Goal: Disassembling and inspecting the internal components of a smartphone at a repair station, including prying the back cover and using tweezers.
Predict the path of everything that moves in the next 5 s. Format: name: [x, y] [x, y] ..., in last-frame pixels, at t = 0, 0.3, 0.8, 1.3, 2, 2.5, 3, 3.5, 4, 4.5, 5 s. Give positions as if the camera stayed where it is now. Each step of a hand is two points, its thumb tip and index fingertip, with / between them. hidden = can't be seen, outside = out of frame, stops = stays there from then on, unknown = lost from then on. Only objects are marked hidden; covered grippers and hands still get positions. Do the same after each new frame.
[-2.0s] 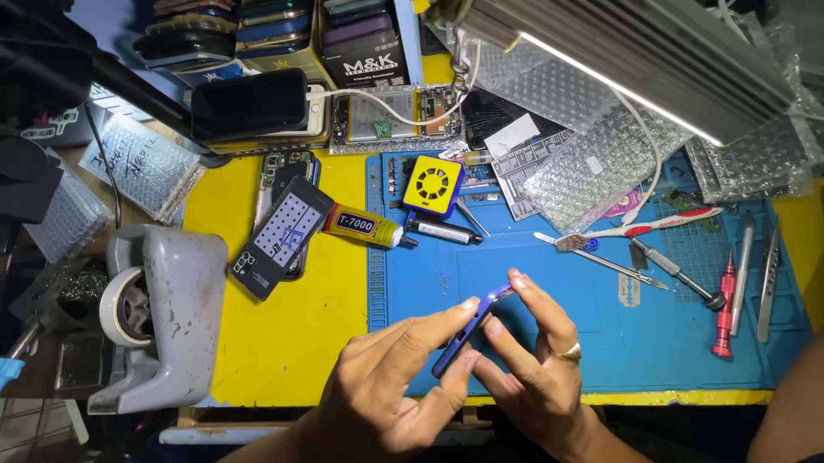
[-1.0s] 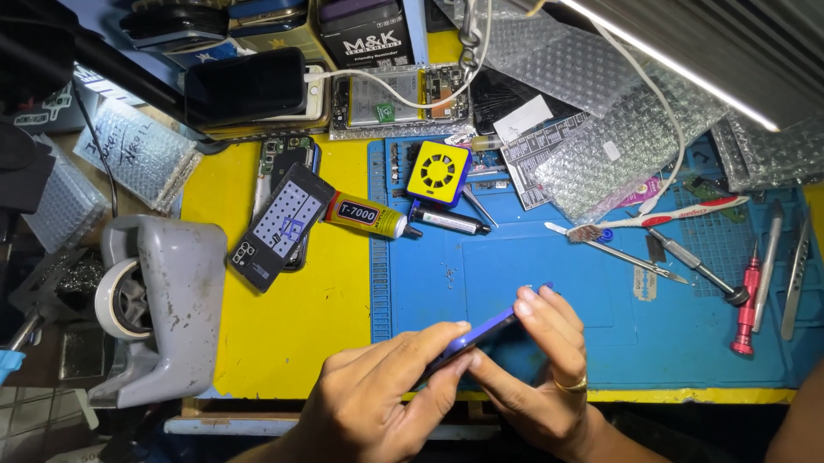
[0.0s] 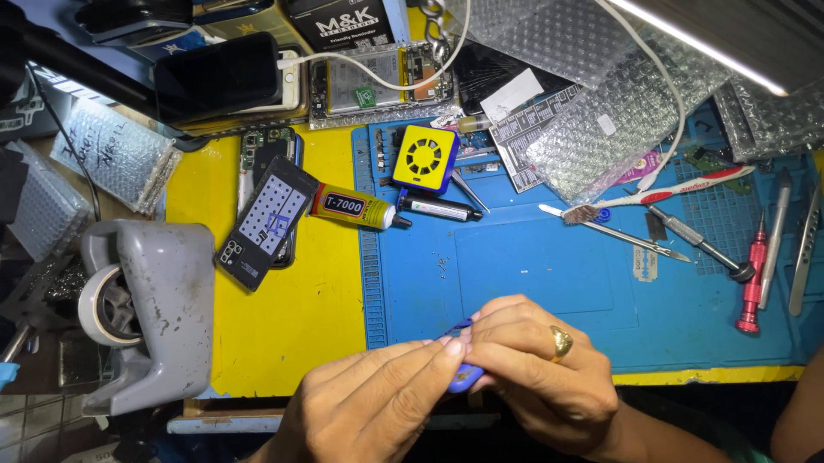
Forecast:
purple smartphone with exposed battery: [462, 359] [476, 349] [477, 341] [508, 350] [522, 330] [474, 346] [411, 352] [421, 348] [420, 345] [422, 346] [433, 343]
left hand: [435, 400]/[455, 355] [443, 383]/[445, 348] [452, 372]/[449, 338] [468, 369]/[481, 339] [475, 340]/[476, 323] [425, 355]/[438, 334] [414, 395]/[393, 328] [433, 378]/[427, 345] [423, 376]/[417, 343] [426, 378]/[418, 348] [442, 373]/[432, 345]
right hand: [475, 379]/[464, 353] [511, 349]/[494, 329] [507, 341]/[490, 320] [529, 355]/[533, 338] [558, 347]/[571, 325] [493, 359]/[507, 324] [455, 356]/[441, 335] [438, 364]/[422, 333] [430, 358]/[422, 313] [435, 349]/[425, 322] [451, 345]/[434, 327]

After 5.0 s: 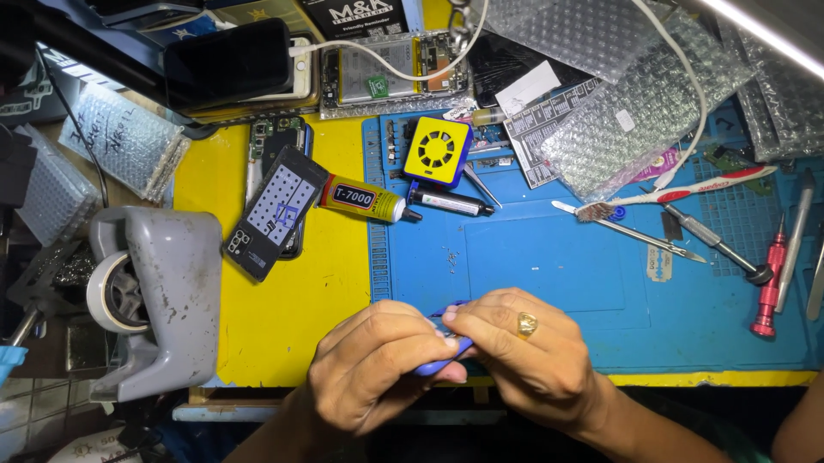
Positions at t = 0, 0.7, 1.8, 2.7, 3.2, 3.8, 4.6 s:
purple smartphone with exposed battery: [451, 341] [486, 320] [489, 332] [451, 376] [472, 348] [490, 352] [466, 341]
left hand: [460, 372]/[451, 344] [452, 353]/[450, 316] [435, 368]/[477, 337] [362, 376]/[384, 359] [437, 336]/[439, 299] [468, 380]/[488, 349] [435, 378]/[451, 363]
right hand: [469, 343]/[450, 325] [507, 321]/[498, 305] [523, 338]/[512, 322] [536, 400]/[535, 368] [518, 399]/[501, 357] [506, 379]/[497, 341] [498, 375]/[495, 318]

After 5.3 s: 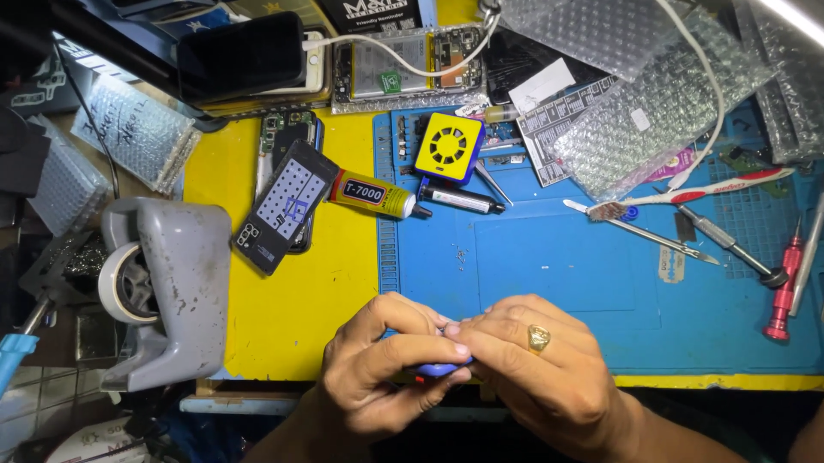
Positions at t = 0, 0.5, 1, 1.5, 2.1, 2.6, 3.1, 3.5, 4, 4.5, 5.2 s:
purple smartphone with exposed battery: [444, 351] [455, 336] [461, 334] [465, 324] [477, 332] [518, 328] [534, 345] [539, 346] [577, 339] [589, 340] [610, 342]
left hand: [462, 375]/[462, 349] [439, 363]/[440, 338] [442, 365]/[440, 341] [438, 357]/[433, 335] [470, 373]/[468, 336] [487, 352]/[492, 311] [504, 369]/[514, 332] [510, 372]/[521, 337] [537, 353]/[547, 324] [549, 351]/[551, 323] [561, 351]/[565, 328]
right hand: [468, 370]/[451, 340] [459, 354]/[460, 303] [477, 343]/[464, 315] [493, 327]/[483, 306] [492, 352]/[493, 307] [544, 332]/[545, 310] [544, 363]/[548, 330] [553, 365]/[554, 334] [630, 368]/[635, 340] [650, 366]/[654, 341] [709, 381]/[704, 352]

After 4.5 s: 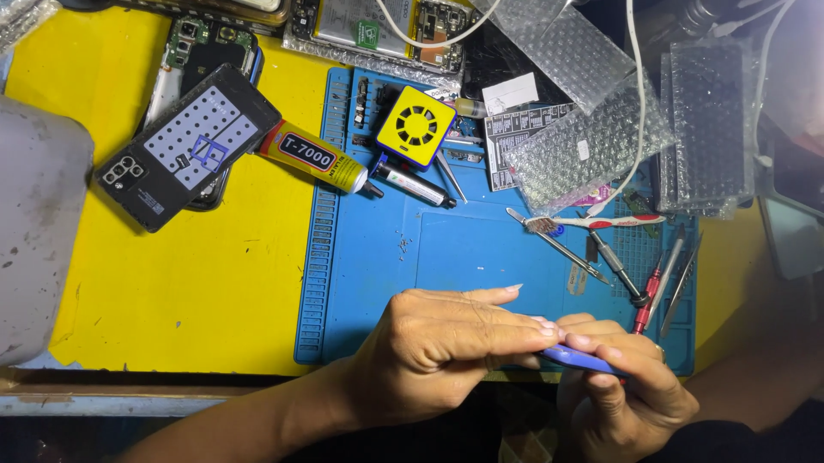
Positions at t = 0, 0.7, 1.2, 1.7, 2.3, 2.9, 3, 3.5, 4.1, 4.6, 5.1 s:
purple smartphone with exposed battery: [560, 354] [567, 355] [568, 355] [565, 345] [569, 346] [524, 297] [490, 281] [449, 295] [438, 343] stops
left hand: [526, 363]/[547, 338] [531, 362]/[545, 341] [512, 343]/[534, 337] [494, 333]/[500, 317] [496, 335]/[501, 318] [454, 372]/[474, 332] [439, 346]/[461, 319] [456, 381]/[436, 343] [457, 369]/[448, 351] [463, 373]/[453, 366] [452, 368]/[441, 361]
right hand: [601, 379]/[605, 357] [634, 391]/[635, 367] [647, 401]/[645, 373] [664, 396]/[664, 371] [666, 384]/[660, 360] [548, 255]/[535, 216] [544, 277]/[499, 249] [482, 321]/[483, 299] [452, 375]/[441, 343] [458, 385]/[439, 349] [459, 375]/[444, 346]

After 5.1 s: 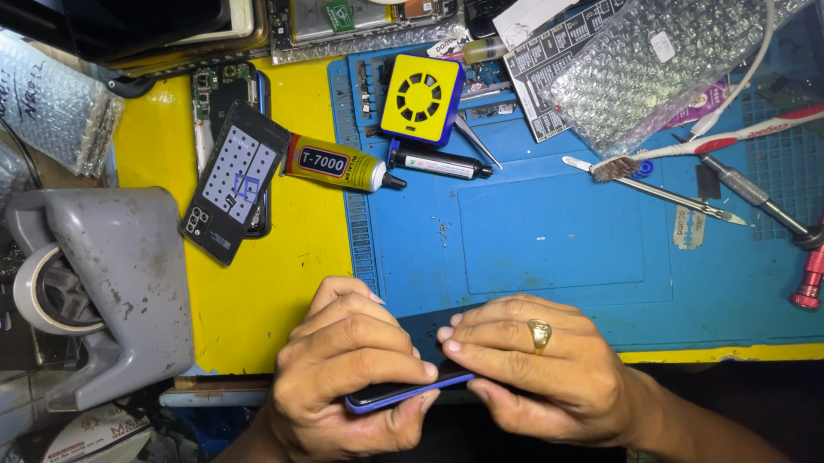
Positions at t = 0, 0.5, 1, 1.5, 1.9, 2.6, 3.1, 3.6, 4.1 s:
purple smartphone with exposed battery: [434, 352] [438, 354] [435, 355] [414, 323] [474, 272] [447, 363] [452, 357] [451, 366] [452, 325]
left hand: [446, 382]/[435, 373] [459, 395]/[443, 370] [459, 388]/[448, 374] [419, 380]/[399, 362] [521, 376]/[502, 358] [464, 376]/[456, 355] [457, 380]/[452, 356] [457, 387]/[451, 360] [469, 417]/[496, 394]
right hand: [469, 383]/[448, 351] [468, 387]/[452, 355] [466, 385]/[453, 359] [579, 318]/[566, 300] [509, 285]/[500, 262] [473, 372]/[440, 329] [489, 390]/[452, 335] [483, 392]/[449, 336] [519, 351]/[473, 308]

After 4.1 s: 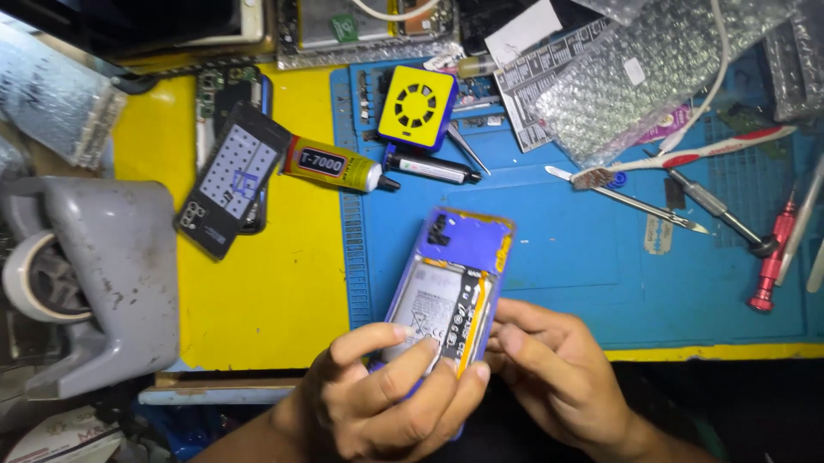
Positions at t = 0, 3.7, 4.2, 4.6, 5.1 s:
purple smartphone with exposed battery: [444, 313] [470, 297] [453, 294] [446, 296] [442, 294]
left hand: [459, 393]/[484, 374] [434, 328]/[416, 260] [415, 328]/[392, 255] [415, 331]/[387, 255] [405, 326]/[379, 253]
right hand: [506, 338]/[463, 301] [501, 342]/[486, 338] [492, 340]/[480, 317] [471, 358]/[461, 339] [475, 354]/[465, 327]

